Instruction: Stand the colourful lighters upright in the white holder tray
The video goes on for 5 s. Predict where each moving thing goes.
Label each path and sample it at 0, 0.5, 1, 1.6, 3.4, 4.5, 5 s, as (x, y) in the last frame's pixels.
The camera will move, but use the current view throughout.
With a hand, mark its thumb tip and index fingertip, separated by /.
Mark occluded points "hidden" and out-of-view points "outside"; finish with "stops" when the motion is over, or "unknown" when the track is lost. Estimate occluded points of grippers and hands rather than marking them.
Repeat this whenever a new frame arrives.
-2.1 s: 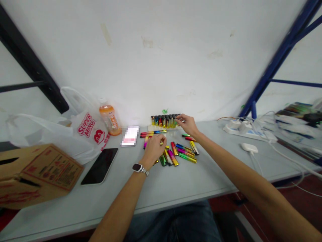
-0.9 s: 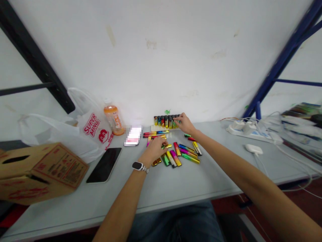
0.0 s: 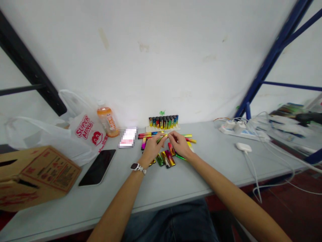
green-gold lighter: (163, 137) (160, 135) (158, 137) (158, 139) (167, 139) (179, 117) (176, 119)
left hand: (167, 137)/(167, 137) (163, 132)/(162, 132) (162, 131)/(163, 138) (163, 136)/(161, 145) unknown
right hand: (168, 135)/(168, 140) (167, 138)/(168, 142) (163, 142)/(168, 148) (163, 143)/(168, 149) (166, 136)/(171, 140) (179, 119)/(179, 118) (181, 117)/(178, 117)

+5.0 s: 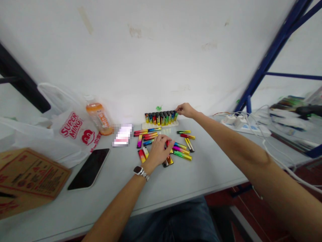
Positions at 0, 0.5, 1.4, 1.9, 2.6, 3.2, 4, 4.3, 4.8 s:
green-gold lighter: (184, 132) (184, 132) (171, 132) (153, 136) (153, 139) (153, 139) (153, 139) (153, 139) (163, 137)
left hand: (174, 142)/(172, 143) (173, 141)/(172, 143) (166, 137)/(166, 135) (162, 131)/(162, 133) (162, 133)/(159, 143) (162, 134)/(161, 143) (160, 135)/(159, 143) (161, 135)/(160, 144) (163, 134)/(166, 140)
right hand: (178, 113)/(175, 112) (178, 116)/(172, 112) (174, 135)/(171, 134) (157, 138)/(156, 135) (162, 138)/(161, 135) (164, 142)/(160, 137) (163, 143)/(159, 137) (164, 144)/(160, 136) (160, 135)/(164, 137)

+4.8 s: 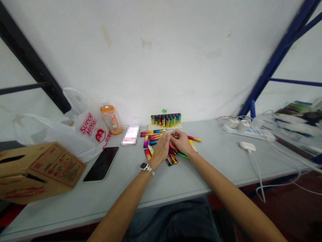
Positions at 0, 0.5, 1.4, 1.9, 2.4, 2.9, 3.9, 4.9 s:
green-gold lighter: (171, 136) (173, 137) (182, 117) (180, 123) (178, 125) (180, 118) (178, 121) (178, 121)
red-gold lighter: (194, 139) (194, 139) (194, 139) (194, 139) (194, 139) (194, 139) (195, 137) (164, 135)
left hand: (169, 134)/(172, 140) (168, 133)/(175, 137) (176, 138)/(177, 144) (174, 136)/(173, 131) (180, 128)/(179, 128) (175, 139)/(175, 141) (180, 138)/(181, 139) (168, 129)/(168, 137)
right hand: (166, 136)/(170, 137) (173, 137)/(174, 135) (182, 115)/(181, 114) (182, 118)/(181, 118) (179, 119)/(180, 119) (181, 116)/(178, 115) (189, 139)/(191, 139) (171, 134)/(173, 140)

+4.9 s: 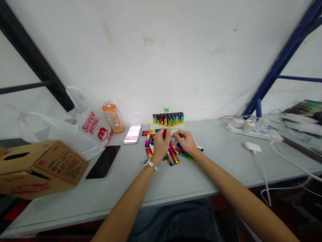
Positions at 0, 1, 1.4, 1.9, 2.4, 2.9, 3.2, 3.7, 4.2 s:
red-gold lighter: (165, 134) (166, 136) (166, 136) (171, 134) (156, 131) (152, 130) (158, 122) (160, 120) (161, 122)
right hand: (173, 133)/(175, 140) (172, 136)/(175, 143) (172, 135)/(176, 143) (168, 133)/(169, 133) (157, 128)/(158, 125) (156, 126)/(157, 126) (159, 121)/(159, 120) stops

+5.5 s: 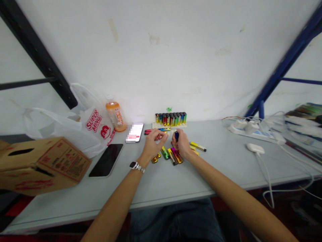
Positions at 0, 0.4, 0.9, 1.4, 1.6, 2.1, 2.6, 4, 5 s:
blue-gold lighter: hidden (177, 135) (177, 135) (177, 135) (176, 135) (174, 130) (163, 118) stops
red-gold lighter: (177, 147) (177, 147) (177, 147) (177, 147) (177, 147) (177, 147) (177, 147) (177, 147) (177, 139)
left hand: (167, 135)/(166, 138) (169, 137)/(167, 140) (170, 137)/(167, 141) (170, 137)/(168, 141) (170, 137)/(169, 141) (167, 138)/(166, 143) stops

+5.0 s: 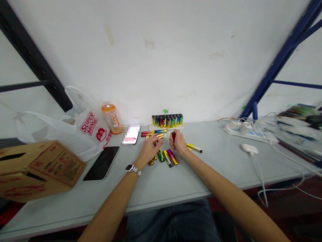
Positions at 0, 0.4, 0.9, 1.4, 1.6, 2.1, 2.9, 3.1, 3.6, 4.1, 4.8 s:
red-gold lighter: (172, 141) (172, 137) (173, 136) (173, 137) (172, 134) (160, 128) (156, 123) stops
red-gold lighter: hidden hidden hidden hidden hidden (158, 138) (158, 138) (158, 138) (153, 140) (163, 133) (169, 138)
left hand: (162, 140)/(161, 145) (162, 140)/(162, 145) (163, 140)/(162, 146) (163, 141)/(162, 146) (161, 141)/(161, 145) (155, 142)/(155, 142) (153, 143)/(153, 139) (152, 143)/(153, 140) (144, 139)/(147, 137) (151, 139)/(153, 139) (160, 142)/(162, 141)

